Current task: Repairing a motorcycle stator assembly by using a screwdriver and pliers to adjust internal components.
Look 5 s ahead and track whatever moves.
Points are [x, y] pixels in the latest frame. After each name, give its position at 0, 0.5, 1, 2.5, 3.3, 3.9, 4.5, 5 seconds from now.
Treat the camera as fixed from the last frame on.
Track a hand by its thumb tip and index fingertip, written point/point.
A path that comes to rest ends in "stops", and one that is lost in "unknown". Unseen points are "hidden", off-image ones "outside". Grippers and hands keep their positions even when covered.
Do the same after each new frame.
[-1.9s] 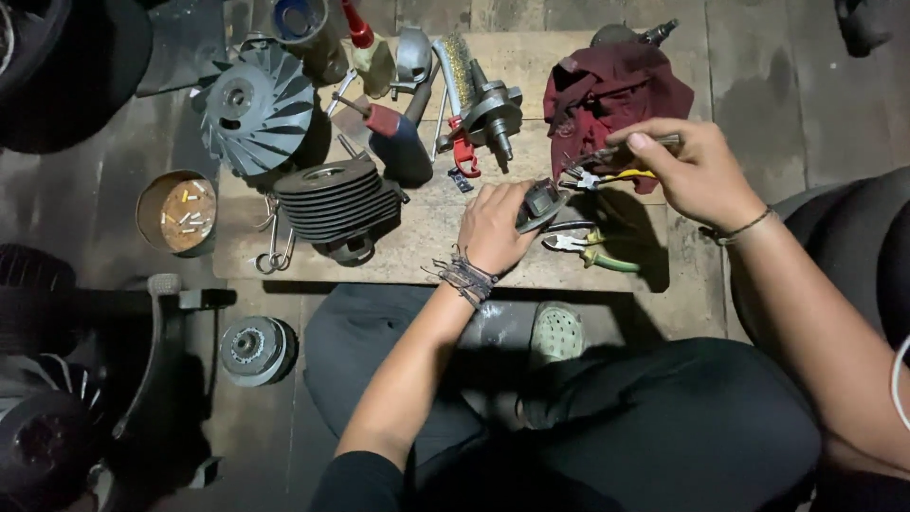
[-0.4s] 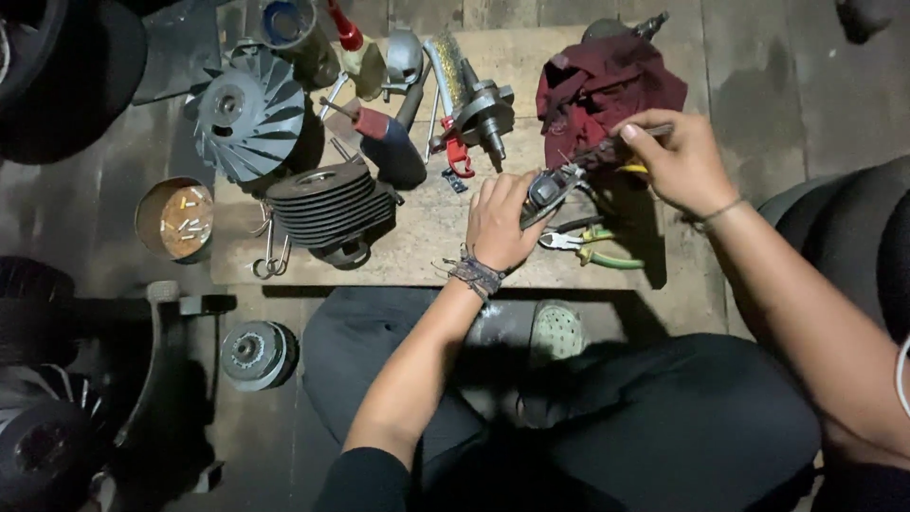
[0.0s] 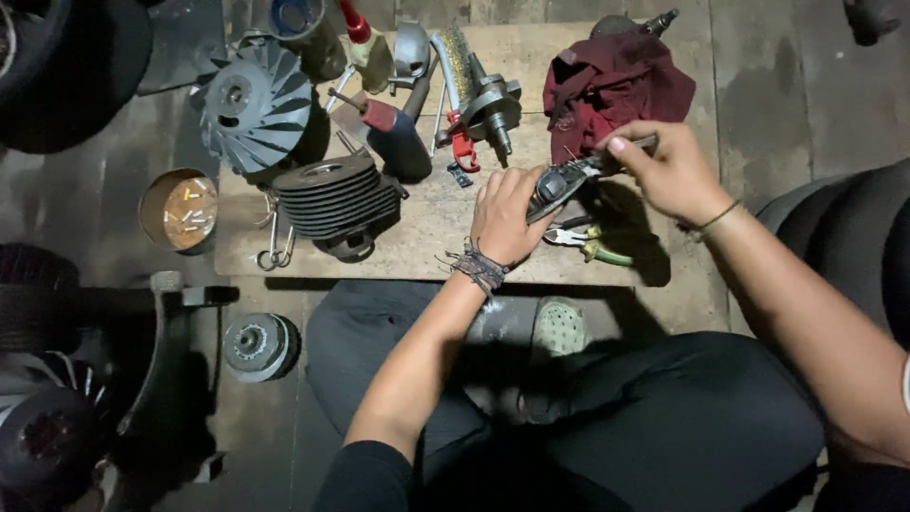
grey steel screwdriver tool: [623, 151] [629, 151] [610, 162] [623, 169] [640, 165] hidden hidden hidden
left hand: [556, 213]/[544, 169] [557, 211]/[542, 172] [555, 211]/[542, 170] [551, 210]/[541, 168] [546, 214]/[529, 174] [546, 229]/[533, 190] [550, 219]/[531, 185] [556, 227]/[538, 182]
right hand: [610, 139]/[599, 139] [608, 147]/[599, 147] [593, 173]/[586, 171] [621, 165]/[627, 161] [655, 157]/[665, 149] [601, 160]/[609, 139] [570, 158]/[591, 147] [601, 158]/[602, 160]

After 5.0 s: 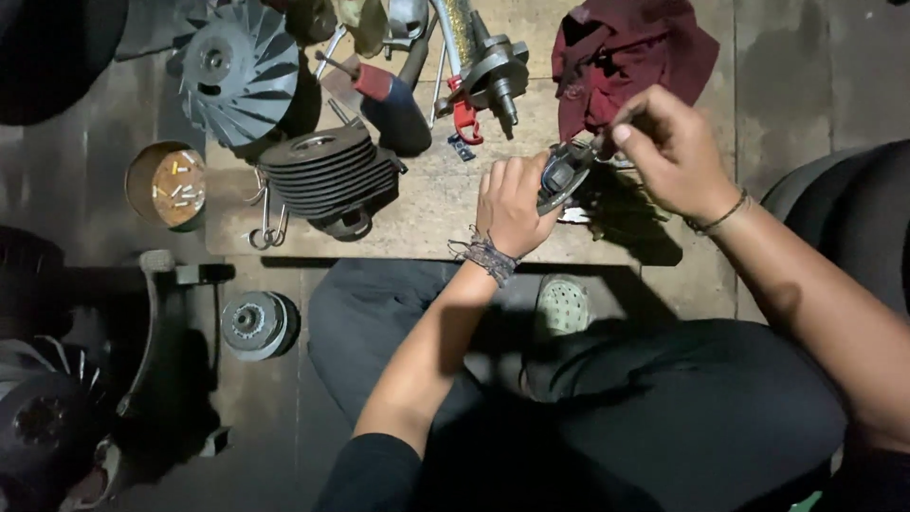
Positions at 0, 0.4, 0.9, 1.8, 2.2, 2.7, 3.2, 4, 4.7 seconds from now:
thin rusty brown screwdriver tool: [614, 129] [619, 131] [609, 131] [605, 126] [604, 125] [643, 107] [613, 146] hidden hidden
left hand: [563, 202]/[545, 153] [563, 195]/[542, 153] [565, 200]/[546, 154] [564, 200]/[549, 152] [569, 201]/[553, 151] [571, 195]/[549, 150] [574, 194]/[549, 153] [580, 214]/[566, 162] [579, 217]/[566, 163]
right hand: [615, 128]/[616, 129] [629, 110]/[627, 111] [618, 119]/[614, 115] [586, 146]/[592, 139] [589, 142]/[596, 139] [637, 101]/[637, 103] [609, 137]/[640, 169] [595, 196]/[604, 173] [596, 195]/[602, 176]

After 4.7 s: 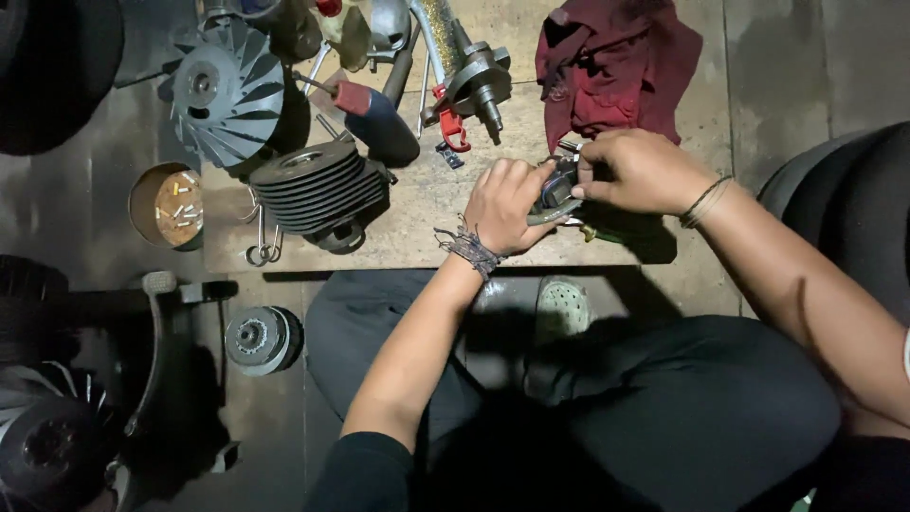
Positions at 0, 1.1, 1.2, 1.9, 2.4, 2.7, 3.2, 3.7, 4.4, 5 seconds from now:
motorcycle stator assembly: [557, 189] [561, 182] [561, 183] [562, 182] [564, 180] [558, 176] [557, 177] [561, 178] [554, 181] [549, 172]
thin rusty brown screwdriver tool: hidden hidden hidden hidden hidden [597, 147] [578, 165] [602, 138] [580, 151] [577, 148]
left hand: [567, 218]/[551, 165] [576, 208]/[551, 159] [575, 207]/[552, 158] [575, 209]/[551, 159] [572, 207]/[547, 155] [570, 198]/[542, 152] [571, 199]/[545, 153] [570, 200]/[544, 154] [568, 201]/[543, 156] [559, 192]/[540, 148]
right hand: [583, 195]/[589, 176] [598, 191]/[603, 163] [595, 195]/[600, 167] [599, 190]/[602, 163] [602, 169]/[608, 146] [599, 165]/[609, 144] [581, 165]/[596, 152] [604, 139]/[616, 136] [582, 160]/[590, 141] [586, 162]/[590, 144]

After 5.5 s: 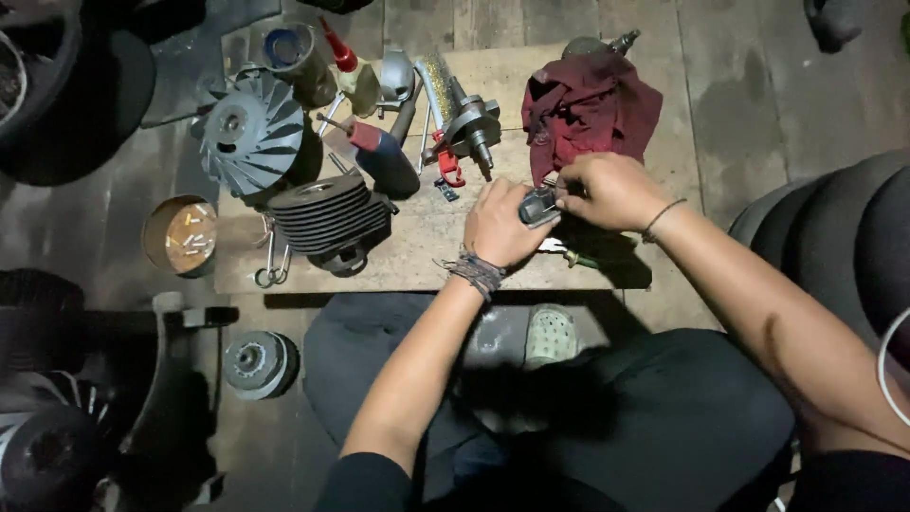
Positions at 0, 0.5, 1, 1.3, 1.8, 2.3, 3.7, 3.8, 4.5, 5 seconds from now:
right hand: [564, 204]/[566, 192] [558, 193]/[566, 182] [561, 194]/[567, 181] [561, 196]/[562, 179] [559, 194]/[562, 177] stops

